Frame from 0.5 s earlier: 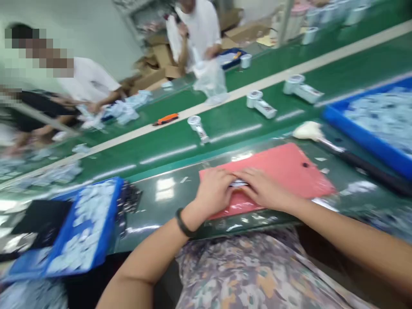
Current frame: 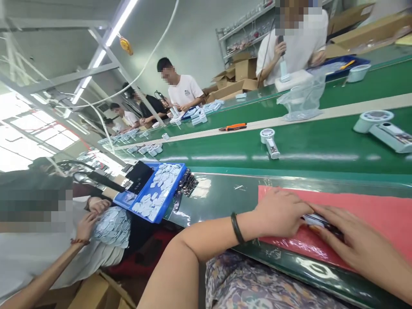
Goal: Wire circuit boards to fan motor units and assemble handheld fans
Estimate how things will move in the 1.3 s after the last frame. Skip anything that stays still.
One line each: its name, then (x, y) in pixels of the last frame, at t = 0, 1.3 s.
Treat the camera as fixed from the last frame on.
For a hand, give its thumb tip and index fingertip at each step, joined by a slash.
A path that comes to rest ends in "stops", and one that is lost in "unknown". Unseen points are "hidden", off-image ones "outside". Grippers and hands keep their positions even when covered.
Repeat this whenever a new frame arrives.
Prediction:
light blue fan with fitted circuit board: (315, 221) (312, 213)
left hand: (307, 219)/(310, 214) (303, 208)/(314, 208)

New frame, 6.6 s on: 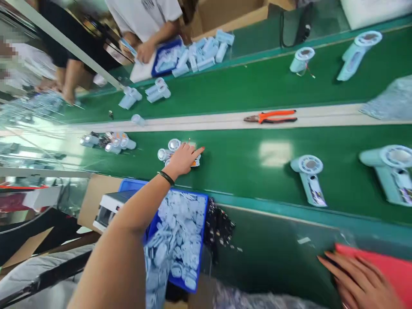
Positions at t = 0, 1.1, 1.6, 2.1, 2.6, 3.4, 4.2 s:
light blue fan body with orange battery: (169, 163) (212, 176) (203, 171) (205, 171) (218, 171) (242, 243) (229, 244)
light blue fan body with orange battery: (164, 155) (216, 167) (214, 165) (216, 165) (234, 173) (267, 241) (245, 245)
light blue fan body with orange battery: (180, 149) (229, 166) (227, 155) (227, 156) (249, 166) (288, 231) (263, 244)
left hand: (188, 164)/(202, 149) (217, 176)/(201, 167) (202, 165)/(184, 160) (202, 168)/(191, 162) (214, 168)/(203, 159) (248, 254)/(237, 232) (229, 256)/(218, 234)
right hand: (339, 281)/(317, 261) (234, 183)/(234, 171) (233, 168)/(230, 161) (227, 184)/(225, 171) (248, 190)/(245, 178) (283, 268)/(275, 245) (298, 288)/(287, 290)

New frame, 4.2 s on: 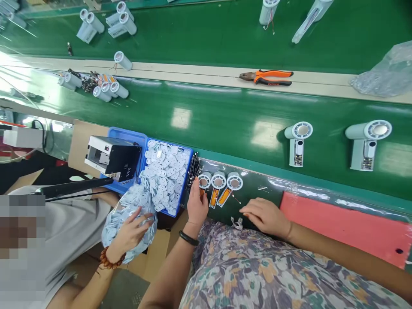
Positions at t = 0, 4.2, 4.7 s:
light blue fan body with orange battery: (102, 94) (163, 90) (239, 111)
light blue fan body with orange battery: (110, 90) (160, 95) (237, 120)
light blue fan body with orange battery: (118, 89) (166, 101) (235, 129)
left hand: (202, 194)/(196, 178) (164, 107)/(163, 85) (232, 132)/(248, 107)
right hand: (246, 211)/(239, 213) (239, 141)/(236, 138) (282, 165)/(275, 164)

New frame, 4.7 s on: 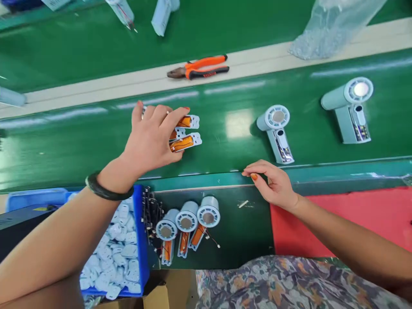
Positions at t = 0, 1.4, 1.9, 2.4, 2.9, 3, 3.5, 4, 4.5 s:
light blue fan body with orange battery: (177, 121) (230, 246) stops
light blue fan body with orange battery: (173, 134) (241, 229) stops
light blue fan body with orange battery: (179, 145) (244, 219) (247, 220) (249, 221) (282, 280) (282, 280) (282, 280) (282, 280) (280, 253)
small black circuit board: hidden hidden hidden hidden outside outside outside (256, 291) (272, 282)
left hand: (178, 149)/(183, 113) (259, 281)/(256, 274) (163, 283)/(157, 270) (162, 283)/(159, 274) outside outside outside (260, 288)/(257, 284) (279, 281)/(276, 281)
right hand: (253, 176)/(244, 176) (239, 211)/(226, 197) (249, 226)/(228, 199) (254, 229)/(233, 197) outside/(247, 307) outside outside (278, 247)/(265, 232) (276, 233)/(268, 230)

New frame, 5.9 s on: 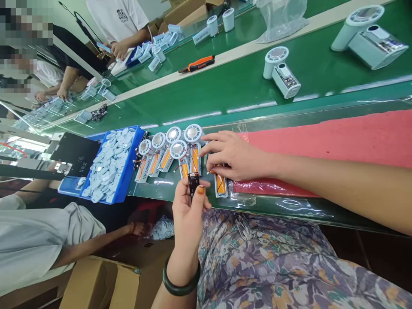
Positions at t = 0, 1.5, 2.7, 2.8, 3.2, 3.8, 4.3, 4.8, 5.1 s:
light blue fan body with orange battery: (220, 174) (220, 172) (222, 173) (222, 173) (224, 174) (226, 176) (221, 164) stops
small black circuit board: (194, 184) (200, 171) (206, 180) (206, 180) (207, 175) (208, 176) (208, 177) (213, 193) (212, 193)
left hand: (203, 184)/(200, 184) (208, 178)/(203, 169) (212, 181)/(205, 164) (210, 181)/(206, 164) (214, 176)/(202, 164) (213, 176)/(207, 171) (217, 181)/(202, 168) (224, 195)/(207, 175) (215, 194)/(210, 178)
right hand: (210, 168)/(212, 173) (215, 165)/(214, 171) (213, 165)/(213, 170) (212, 165)/(214, 171) (213, 163)/(213, 169) (214, 168)/(212, 175) (232, 137)/(220, 140) (236, 166)/(228, 166) (235, 166)/(229, 168)

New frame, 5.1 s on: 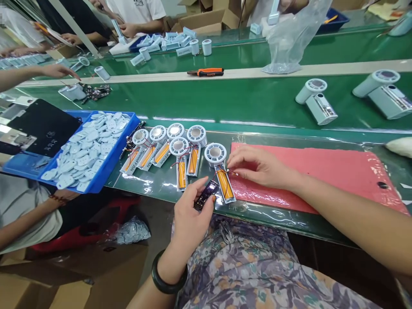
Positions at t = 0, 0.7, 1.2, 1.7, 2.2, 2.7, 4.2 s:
small black circuit board: (206, 195) (200, 176) (207, 180) (205, 177) (205, 174) (205, 173) (210, 171)
left hand: (210, 196)/(207, 180) (207, 182)/(198, 172) (213, 177)/(206, 177) (210, 177)/(205, 175) (210, 177)/(202, 168) (209, 175)/(202, 168) (217, 175)/(204, 166)
right hand: (234, 172)/(228, 172) (211, 168)/(207, 171) (211, 173)/(213, 176) (213, 171)/(212, 175) (216, 168)/(215, 171) (216, 167)/(214, 169) (214, 162)/(214, 167)

